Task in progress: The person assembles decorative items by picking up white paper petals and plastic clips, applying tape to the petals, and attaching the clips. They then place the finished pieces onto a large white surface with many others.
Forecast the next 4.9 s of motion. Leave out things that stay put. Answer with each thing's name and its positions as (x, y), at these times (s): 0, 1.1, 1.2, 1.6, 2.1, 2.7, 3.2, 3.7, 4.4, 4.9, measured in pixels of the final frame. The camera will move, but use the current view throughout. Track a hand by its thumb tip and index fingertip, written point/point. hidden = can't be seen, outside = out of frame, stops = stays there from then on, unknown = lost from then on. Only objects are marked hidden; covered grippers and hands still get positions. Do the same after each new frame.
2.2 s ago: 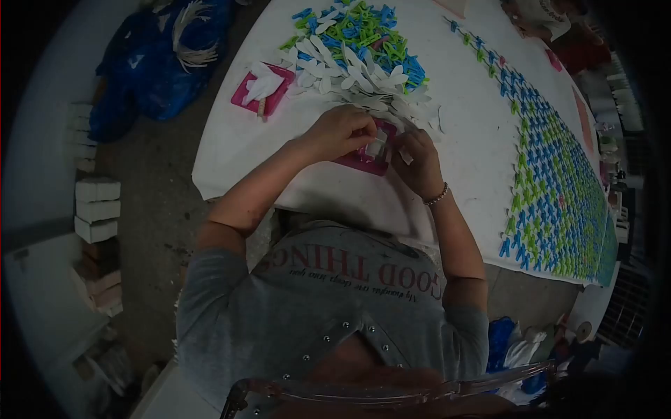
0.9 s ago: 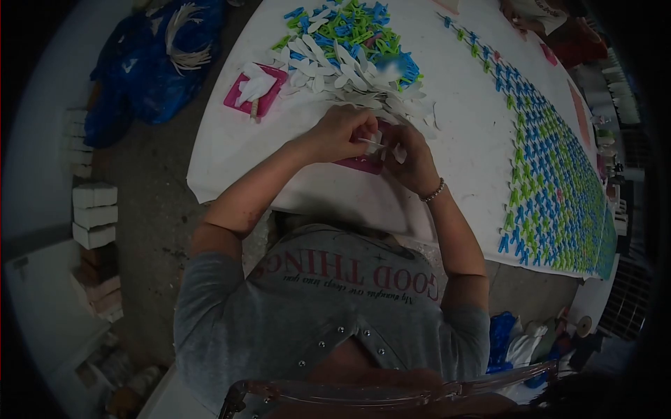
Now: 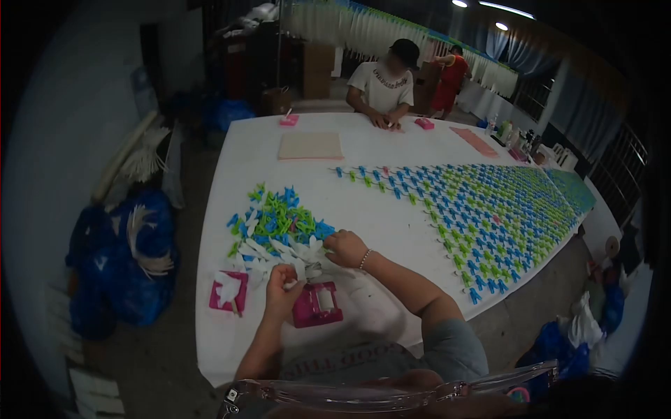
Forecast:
green plastic clip: hidden (357, 305) (355, 308) (349, 311) (374, 269) (419, 209) (419, 207) (413, 213) stops
white paper petal: (300, 271) (329, 295) (332, 299) (339, 300) (370, 261) (413, 208) (413, 206) (410, 209) hidden hidden
left hand: (305, 285)/(295, 272) (329, 304)/(321, 281) (331, 307)/(323, 284) (335, 311)/(328, 290) (313, 290)/(304, 267) (282, 280)/(277, 275) (282, 279)/(278, 276) (280, 280)/(276, 276) (317, 281)/(316, 276) (309, 297)/(307, 293)
right hand: (331, 253)/(329, 246) (372, 306)/(370, 293) (370, 309)/(368, 296) (362, 312)/(360, 297) (381, 270)/(378, 268) (421, 214)/(421, 214) (423, 211)/(424, 210) (368, 259)/(369, 257) (334, 293)/(333, 287) (331, 299)/(327, 294)

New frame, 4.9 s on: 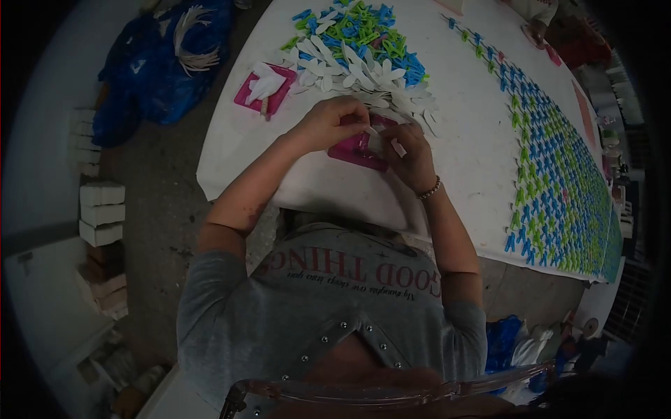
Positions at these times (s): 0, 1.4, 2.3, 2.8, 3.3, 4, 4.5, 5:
green plastic clip: hidden hidden hidden (436, 129) (405, 151) (465, 111) (505, 101) (508, 100)
white paper petal: (377, 134) (387, 143) (381, 113) (390, 117) (403, 138) (472, 105) (505, 93) (506, 91)
left hand: (364, 128)/(363, 121) (368, 140)/(373, 127) (363, 131)/(363, 107) (377, 133)/(378, 104) (386, 154)/(389, 122) (356, 101)/(352, 73) (339, 92)/(334, 83) (335, 93)/(331, 84)
right hand: (388, 142)/(387, 135) (392, 148)/(392, 130) (428, 86)/(430, 83) (448, 143)/(455, 138) (419, 168)/(432, 155) (470, 121)/(470, 120) (506, 105)/(507, 106) (507, 101)/(510, 103)

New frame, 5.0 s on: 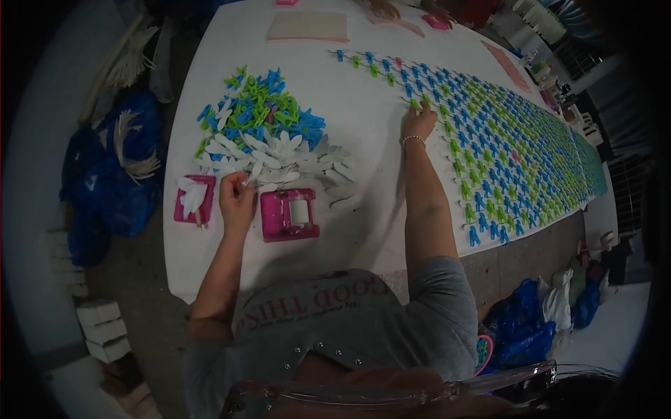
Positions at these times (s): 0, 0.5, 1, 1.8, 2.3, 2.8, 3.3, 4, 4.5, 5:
blue plastic clip: hidden hidden hidden hidden hidden hidden hidden hidden (313, 140) (308, 222)
white paper petal: hidden hidden (348, 167) (284, 203) (315, 206) (300, 194) (304, 212) (297, 189) (266, 199) (287, 209)
left hand: (249, 184)/(243, 177) (246, 186)/(241, 180) (259, 184)/(255, 175) (277, 206)/(275, 200) (296, 216)/(290, 213) (289, 214)/(286, 206) (283, 219)/(282, 206) (292, 211)/(285, 197) (266, 219)/(255, 200) (283, 233)/(277, 208)
right hand: (415, 107)/(418, 106) (348, 178)/(349, 175) (355, 173)/(355, 170) (302, 212)/(294, 206) (319, 207)/(311, 197) (300, 212)/(296, 190) (308, 218)/(299, 201) (322, 166)/(316, 155) (319, 144)/(322, 143) (324, 229)/(329, 217)

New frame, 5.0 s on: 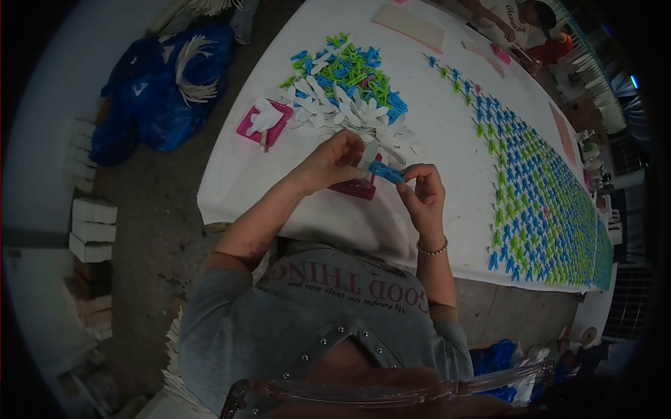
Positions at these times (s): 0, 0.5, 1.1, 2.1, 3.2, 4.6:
blue plastic clip: (386, 173) (379, 176) (465, 119) (470, 115) stops
white paper petal: (368, 156) (370, 161) (459, 112) (467, 107) stops
left hand: (358, 174)/(361, 150) (359, 179)/(364, 154) (329, 122)/(323, 113) stops
right hand: (397, 185)/(408, 175) (398, 173)/(396, 172) (468, 123)/(468, 125) (471, 138)/(475, 137) stops

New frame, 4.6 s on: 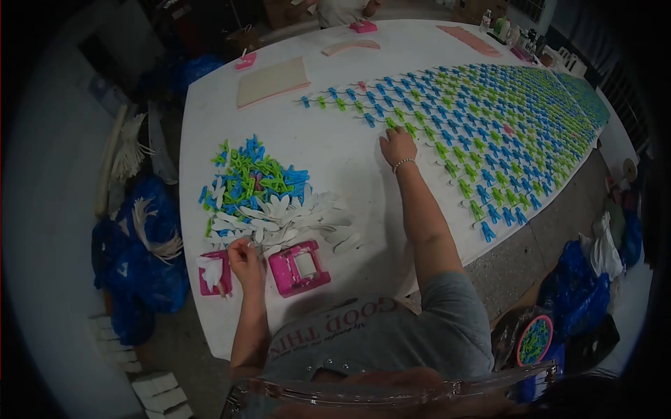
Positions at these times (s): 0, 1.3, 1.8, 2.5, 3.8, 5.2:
white paper petal: hidden (320, 215) (309, 240) (284, 257) (291, 260) (277, 265)
left hand: (251, 244)/(245, 242) (248, 251)/(240, 248) (292, 248)/(287, 242) (281, 263)/(277, 259) (288, 264)/(281, 251) (280, 279)/(270, 266)
right hand: (383, 139)/(388, 131) (326, 232)/(326, 227) (316, 242)/(315, 239) (305, 263)/(296, 258) (303, 266)/(291, 253) (304, 175)/(309, 171)

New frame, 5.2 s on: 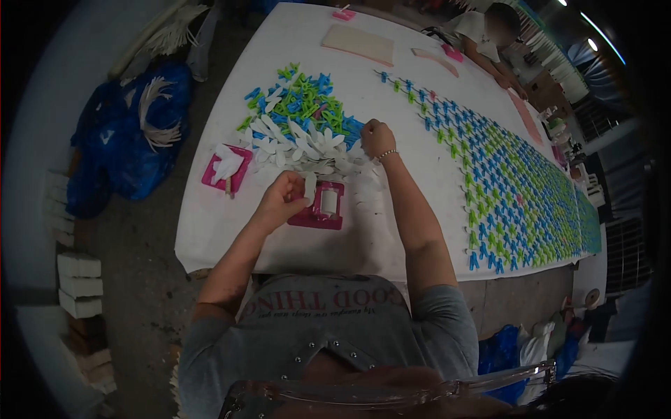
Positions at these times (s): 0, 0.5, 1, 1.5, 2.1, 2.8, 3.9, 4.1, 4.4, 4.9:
blue plastic clip: (361, 128) (355, 198) (345, 203) (397, 138) (414, 107) stops
white paper petal: (310, 188) (325, 189) (332, 190) (389, 131) (409, 103) (408, 104) (408, 104) (408, 104) (408, 104) hidden
white paper petal: hidden hidden hidden hidden hidden hidden hidden hidden (364, 172) (331, 190)
left hand: (306, 202)/(303, 185) (320, 206)/(317, 182) (323, 212)/(324, 187) (293, 161)/(287, 150) (293, 159)/(289, 152) (292, 158)/(289, 152) (291, 157)/(287, 152) (290, 159)/(287, 152) (294, 154)/(292, 146) (328, 181)/(326, 177)
right hand: (361, 130)/(366, 130) (367, 205)/(377, 197) (359, 208)/(365, 198) (401, 143)/(402, 145) (416, 110)/(417, 112) (420, 130)/(423, 131) (386, 157)/(386, 151) (369, 179)/(366, 174) (370, 182)/(370, 180) (341, 199)/(341, 192)

